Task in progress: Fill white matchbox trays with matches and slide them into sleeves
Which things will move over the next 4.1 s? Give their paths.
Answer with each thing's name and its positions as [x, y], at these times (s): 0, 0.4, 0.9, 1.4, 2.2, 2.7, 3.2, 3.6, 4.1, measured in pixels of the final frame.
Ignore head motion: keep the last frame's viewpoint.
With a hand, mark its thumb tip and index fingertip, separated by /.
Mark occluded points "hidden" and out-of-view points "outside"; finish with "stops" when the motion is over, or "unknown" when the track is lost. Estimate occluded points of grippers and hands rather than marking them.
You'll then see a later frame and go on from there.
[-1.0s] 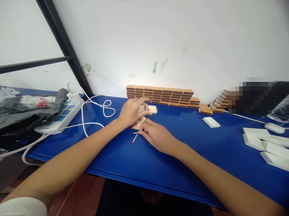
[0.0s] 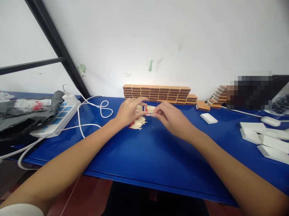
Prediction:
white matchbox tray with matches: [150, 110] [154, 111] [156, 121] [158, 125] [158, 126] [155, 114] [152, 109] [152, 108] [152, 111]
orange matchbox sleeve: [203, 105] [203, 105] hidden hidden [199, 104] [190, 95] [164, 106] [162, 105] [158, 109]
left hand: [149, 114]/[147, 100] [153, 118]/[151, 102] [156, 126]/[154, 120] [158, 131]/[157, 119] [156, 130]/[158, 119] [153, 119]/[153, 108] [152, 112]/[151, 106] [152, 113]/[151, 105] [156, 118]/[153, 104]
right hand: [153, 115]/[154, 117] [158, 111]/[158, 111] [183, 95]/[182, 98] [194, 96]/[196, 100] [196, 104]/[209, 105] [192, 93]/[194, 98] [164, 102]/[167, 107] [163, 102]/[166, 106] [158, 103]/[155, 105]

